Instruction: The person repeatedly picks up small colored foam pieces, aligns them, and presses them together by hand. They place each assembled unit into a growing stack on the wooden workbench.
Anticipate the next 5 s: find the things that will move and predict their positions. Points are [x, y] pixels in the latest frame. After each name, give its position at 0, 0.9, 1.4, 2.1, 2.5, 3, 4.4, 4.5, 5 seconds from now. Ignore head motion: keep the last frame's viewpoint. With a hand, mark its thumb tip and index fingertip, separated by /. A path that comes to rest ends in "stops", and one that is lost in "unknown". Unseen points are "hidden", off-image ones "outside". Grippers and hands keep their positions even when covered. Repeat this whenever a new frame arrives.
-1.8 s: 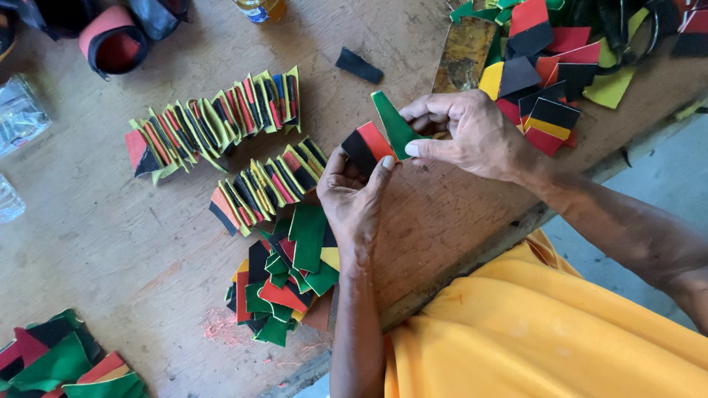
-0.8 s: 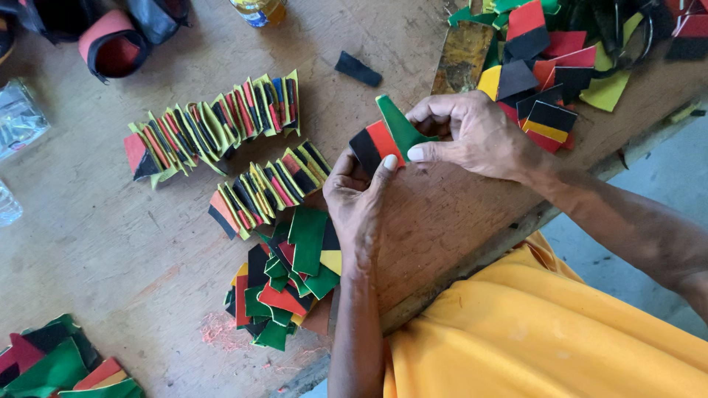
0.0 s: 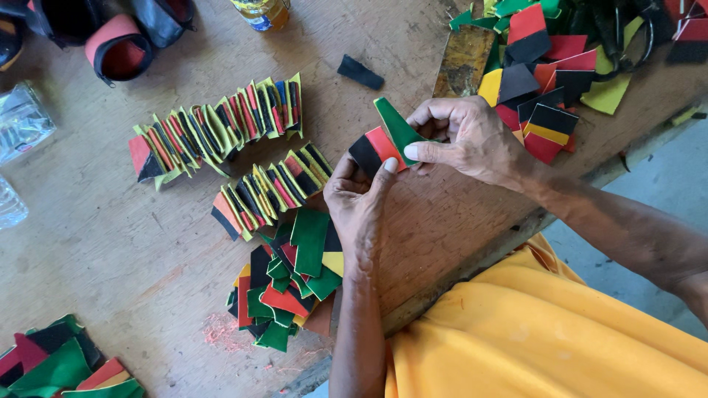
green L-shaped foam piece: [398, 132] [401, 134] [416, 149] [412, 157] [412, 160] [418, 163] [420, 173] [419, 173] [407, 152]
black and orange-red foam piece: [373, 150] [376, 152] [388, 158] [387, 167] [387, 168] [392, 173] [398, 181] [399, 181] [382, 161]
right hand: [411, 153]/[404, 136] [407, 155]/[405, 144] [415, 155]/[412, 138] [411, 155]/[404, 142] [410, 158]/[404, 145] [412, 152]/[408, 138] [403, 154]/[408, 148] [403, 151]/[401, 146] [411, 166]/[414, 158]

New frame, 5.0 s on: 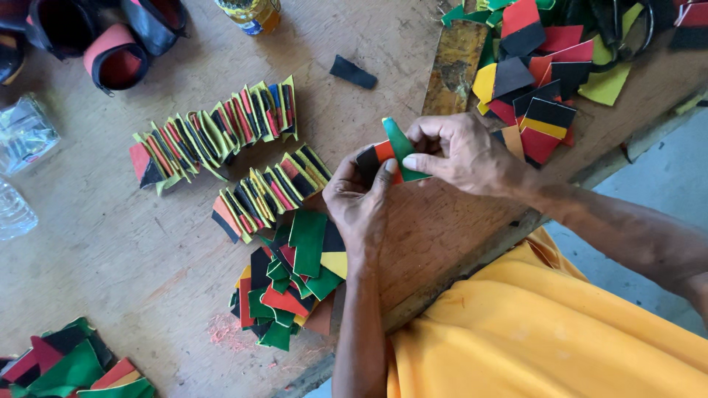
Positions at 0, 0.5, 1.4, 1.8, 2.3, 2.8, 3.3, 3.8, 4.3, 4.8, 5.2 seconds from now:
green L-shaped foam piece: [402, 150] [409, 139] [412, 134] [413, 133] [414, 140] [414, 124] [418, 126] [429, 142] [413, 138] [405, 151] [413, 151]
black and orange-red foam piece: [377, 160] [387, 159] [397, 162] [401, 166] [407, 171] [399, 154] [394, 150] [399, 154] [394, 164] [379, 164] [387, 162]
small black block: [353, 72] [353, 72] [353, 72] [353, 72] [353, 72] [353, 72] [353, 72] [353, 72] [353, 72] [353, 72] [375, 58]
left hand: [393, 162]/[380, 147] [373, 157]/[368, 140] [386, 163]/[378, 147] [388, 167]/[382, 146] [392, 167]/[383, 154] [390, 156]/[382, 132] [395, 167]/[385, 146] [396, 167]/[392, 152] [385, 160]/[381, 149] [375, 159]/[359, 151] [374, 175]/[360, 151]
right hand: [406, 164]/[410, 156] [416, 152]/[412, 146] [405, 163]/[401, 140] [407, 161]/[400, 154] [407, 166]/[397, 144] [406, 158]/[400, 135] [411, 164]/[407, 144] [410, 164]/[406, 143] [409, 171]/[399, 148] [388, 82]/[395, 74] [373, 65]/[387, 55]

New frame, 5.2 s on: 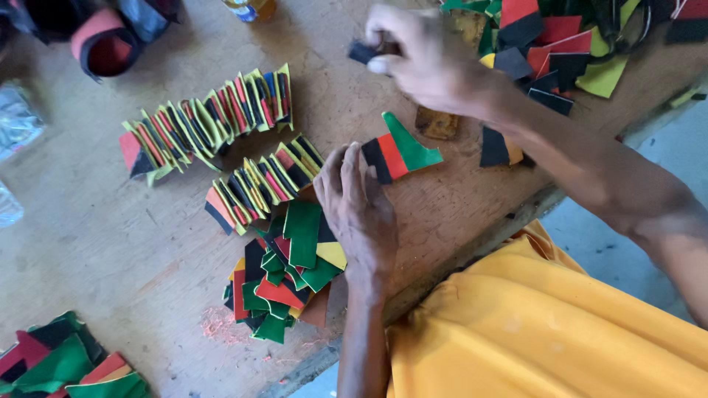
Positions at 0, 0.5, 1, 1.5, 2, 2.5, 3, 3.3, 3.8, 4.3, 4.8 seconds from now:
green L-shaped foam piece: [409, 147] [409, 147] [409, 147] [393, 188] [376, 230] [337, 259] stops
black and orange-red foam piece: [383, 158] [381, 162] [383, 163] [386, 167] [353, 233] [309, 248] stops
small black block: [370, 52] [384, 130] [383, 71] [371, 123] [381, 125] stops
long row of stacked foam pieces: [208, 121] [208, 121] [208, 121] [208, 121] [208, 121] [208, 121] [219, 102] [243, 91] [225, 109] [216, 118] [238, 102]
crimson and black foam piece with yellow tip: hidden hidden hidden hidden hidden hidden hidden hidden [300, 70] [321, 74] [360, 71]
left hand: [370, 172]/[355, 147] [385, 185]/[374, 170] [387, 183]/[372, 174] [387, 187]/[376, 171] [337, 239]/[336, 212] [272, 243]/[245, 217] [225, 141]/[179, 111] [257, 136]/[195, 92] [320, 112]/[278, 52] [299, 106]/[279, 54] [294, 120]/[239, 63]
right hand: [367, 59]/[382, 49] [387, 145]/[399, 140] [378, 84]/[401, 79] [373, 134]/[390, 124] [378, 208]/[366, 186] [342, 209]/[331, 192] [301, 100]/[299, 71] [327, 97]/[314, 61] [322, 96]/[304, 60] [346, 74]/[328, 55] [375, 63]/[374, 55]

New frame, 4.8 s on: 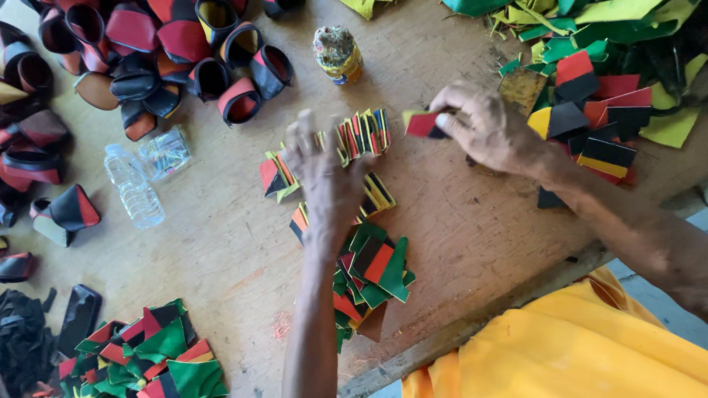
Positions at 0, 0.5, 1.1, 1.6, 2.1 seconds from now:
long row of stacked foam pieces: [330, 147] [357, 130] [388, 124] [391, 125] [396, 127]
short row of stacked foam pieces: [360, 202] [360, 202] [334, 211] [313, 204] [304, 172]
crimson and black foam piece with yellow tip: [425, 124] [415, 136] [432, 105] [453, 86] [460, 89]
left hand: [370, 161]/[334, 119] [367, 144]/[325, 116] [383, 220]/[338, 167] [343, 216]/[318, 181] [367, 175]/[318, 118]
right hand: [437, 117]/[437, 111] [427, 129]/[427, 121] [448, 97]/[447, 91] [469, 78]/[467, 74] [478, 83]/[478, 78]

